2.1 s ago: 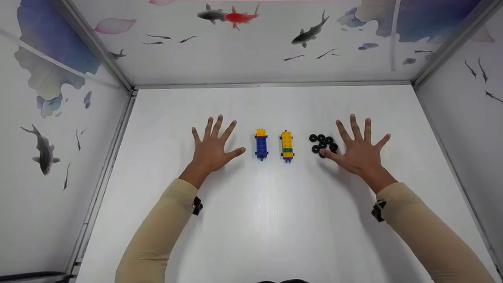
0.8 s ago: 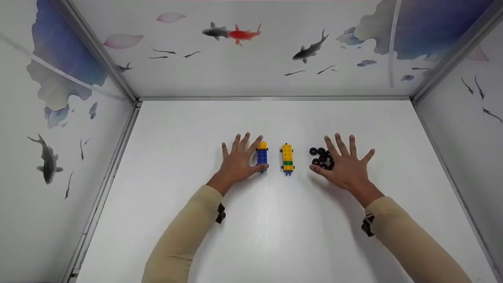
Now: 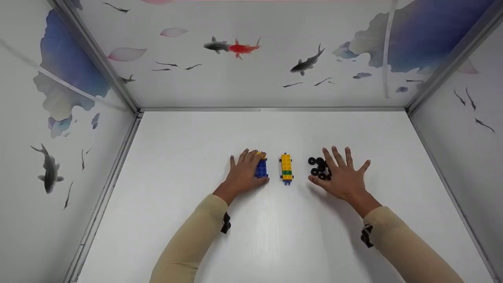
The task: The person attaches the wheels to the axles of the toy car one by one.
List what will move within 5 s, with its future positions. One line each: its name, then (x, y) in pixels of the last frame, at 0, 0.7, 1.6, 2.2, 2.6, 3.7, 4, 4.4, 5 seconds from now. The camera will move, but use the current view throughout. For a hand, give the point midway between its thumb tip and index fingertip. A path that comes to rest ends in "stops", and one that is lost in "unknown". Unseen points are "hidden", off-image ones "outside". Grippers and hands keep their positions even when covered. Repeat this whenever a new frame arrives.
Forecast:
left hand: (271, 166) (270, 166) (272, 160) (263, 154) (263, 155) (261, 157) stops

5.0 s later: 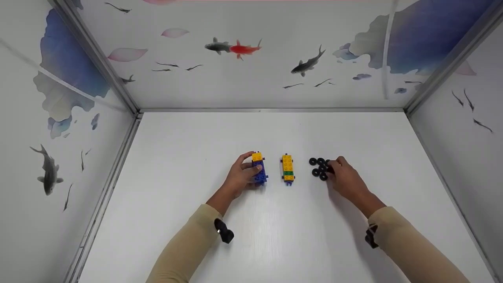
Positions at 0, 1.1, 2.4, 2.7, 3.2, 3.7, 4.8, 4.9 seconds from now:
blue toy car with yellow end: (259, 167) (265, 169) (270, 169) stops
black toy wheel: (330, 169) (300, 159) (280, 159) stops
left hand: (262, 160) (267, 162) (271, 162) stops
right hand: (331, 170) (300, 161) (282, 160) stops

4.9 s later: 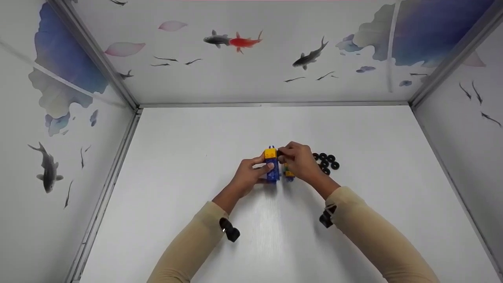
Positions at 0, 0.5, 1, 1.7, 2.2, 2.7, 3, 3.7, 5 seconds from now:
right hand: (282, 153) (282, 154) (282, 155) (282, 155) (283, 155) (285, 154) (293, 156) (319, 163) (336, 165)

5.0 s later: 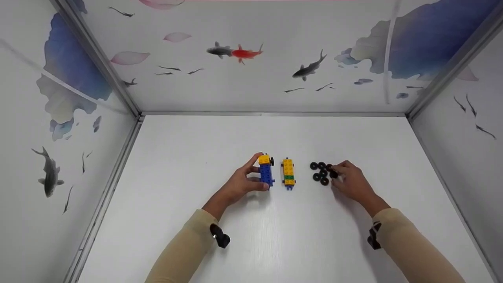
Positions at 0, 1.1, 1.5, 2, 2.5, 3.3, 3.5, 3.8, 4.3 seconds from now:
black toy wheel: (333, 175) (332, 171) (324, 168) (316, 166) (311, 166) (301, 169) (296, 170) (289, 172) (283, 175)
right hand: (335, 174) (335, 172) (326, 170) (318, 169) (311, 169) (301, 172) (297, 173) (290, 175) (284, 178)

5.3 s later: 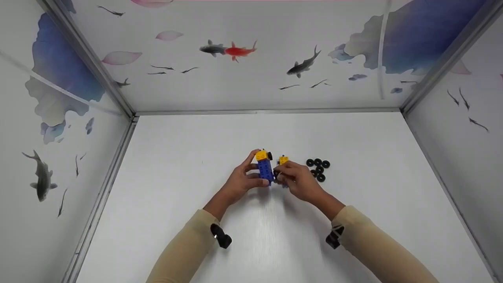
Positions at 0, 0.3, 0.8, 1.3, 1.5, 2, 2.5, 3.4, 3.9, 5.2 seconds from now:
left hand: (268, 165) (269, 164) (270, 165) (270, 165) (270, 165) (270, 165) (270, 165) (266, 156) (266, 156) (261, 156)

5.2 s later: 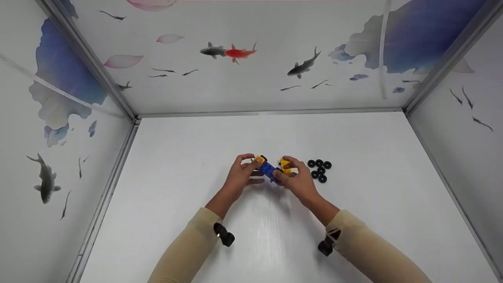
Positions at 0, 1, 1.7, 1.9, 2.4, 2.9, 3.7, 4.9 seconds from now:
black toy wheel: (264, 158) (258, 166) (261, 179) (262, 183) (264, 192) (264, 191) hidden hidden
black toy wheel: hidden (278, 163) (270, 165) (269, 165) (266, 168) (264, 168) (259, 166) (258, 166)
left hand: (262, 157) (264, 167) (272, 172) (272, 170) (278, 171) (276, 171) (271, 168) (271, 170)
right hand: (282, 166) (286, 159) (281, 159) (280, 159) (277, 160) (279, 161) (302, 167) (328, 166)

